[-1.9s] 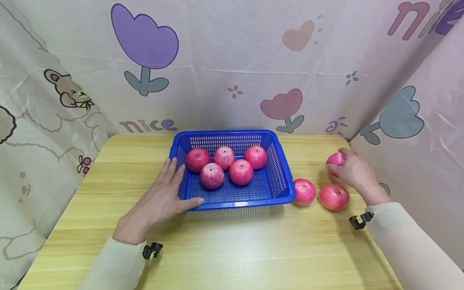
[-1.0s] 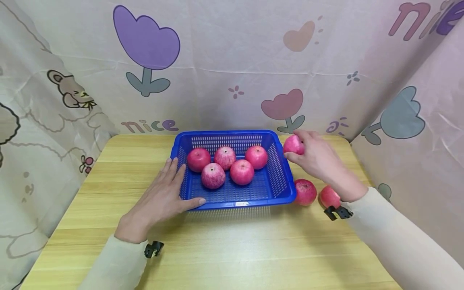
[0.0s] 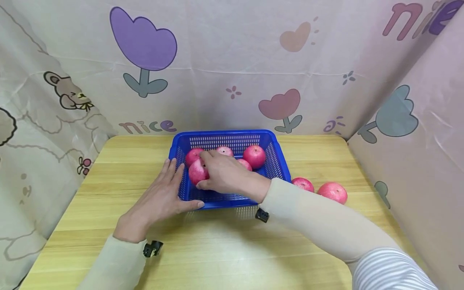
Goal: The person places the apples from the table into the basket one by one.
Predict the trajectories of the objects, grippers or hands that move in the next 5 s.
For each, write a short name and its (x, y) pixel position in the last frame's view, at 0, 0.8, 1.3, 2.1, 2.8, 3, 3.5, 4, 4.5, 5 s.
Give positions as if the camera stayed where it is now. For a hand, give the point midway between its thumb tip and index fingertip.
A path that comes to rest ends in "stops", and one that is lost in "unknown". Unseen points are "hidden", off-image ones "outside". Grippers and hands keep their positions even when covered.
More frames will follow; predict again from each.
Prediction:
pink-red apple: (200, 172) (192, 186) (190, 189) (192, 191) stops
right hand: (192, 170) (183, 185) (183, 189) (187, 192) (186, 191) (186, 188) (201, 177) (224, 165) (257, 158) (292, 155)

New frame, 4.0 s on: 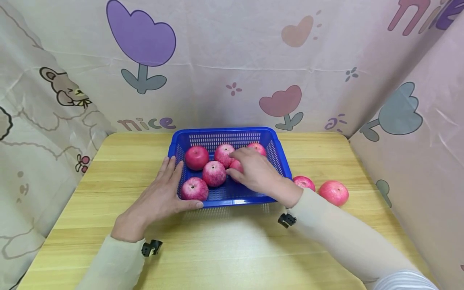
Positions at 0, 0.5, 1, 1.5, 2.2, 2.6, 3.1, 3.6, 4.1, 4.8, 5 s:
red apple: (304, 185) (304, 185) (304, 185) (304, 185) (302, 186) (302, 186) (304, 183) (309, 162) (268, 161) (232, 179) (230, 182)
right hand: (224, 164) (257, 156) (293, 154) (301, 171) (293, 184) (293, 185) (298, 181) (302, 160) (259, 158) (223, 176) (221, 180)

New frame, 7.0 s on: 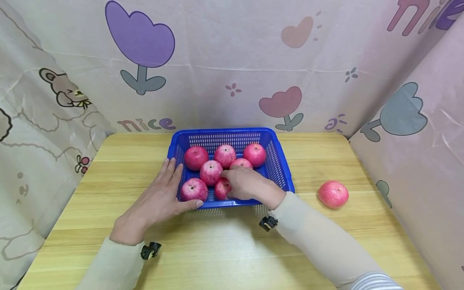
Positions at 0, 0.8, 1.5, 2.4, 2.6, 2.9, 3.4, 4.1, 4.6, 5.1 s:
coral-red apple: (333, 194) (333, 194) (333, 194) (333, 194) (333, 194) (333, 194) (330, 196) (327, 191) (325, 189) (324, 187)
right hand: (218, 187) (222, 185) (240, 171) (298, 159) (310, 160) (320, 169) (328, 186) (324, 185) (320, 181) (321, 181)

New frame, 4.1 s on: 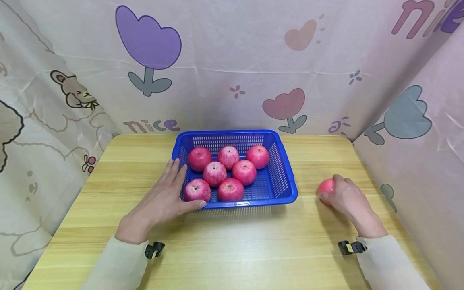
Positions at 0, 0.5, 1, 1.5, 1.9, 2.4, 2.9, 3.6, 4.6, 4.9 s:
coral-red apple: (329, 192) (327, 189) (326, 187) (326, 181) (317, 165) (286, 161) (269, 173) (264, 181) (260, 188) (260, 188)
right hand: (328, 187) (323, 183) (324, 183) (323, 177) (313, 161) (280, 158) (262, 169) (257, 179) (255, 190) (254, 192)

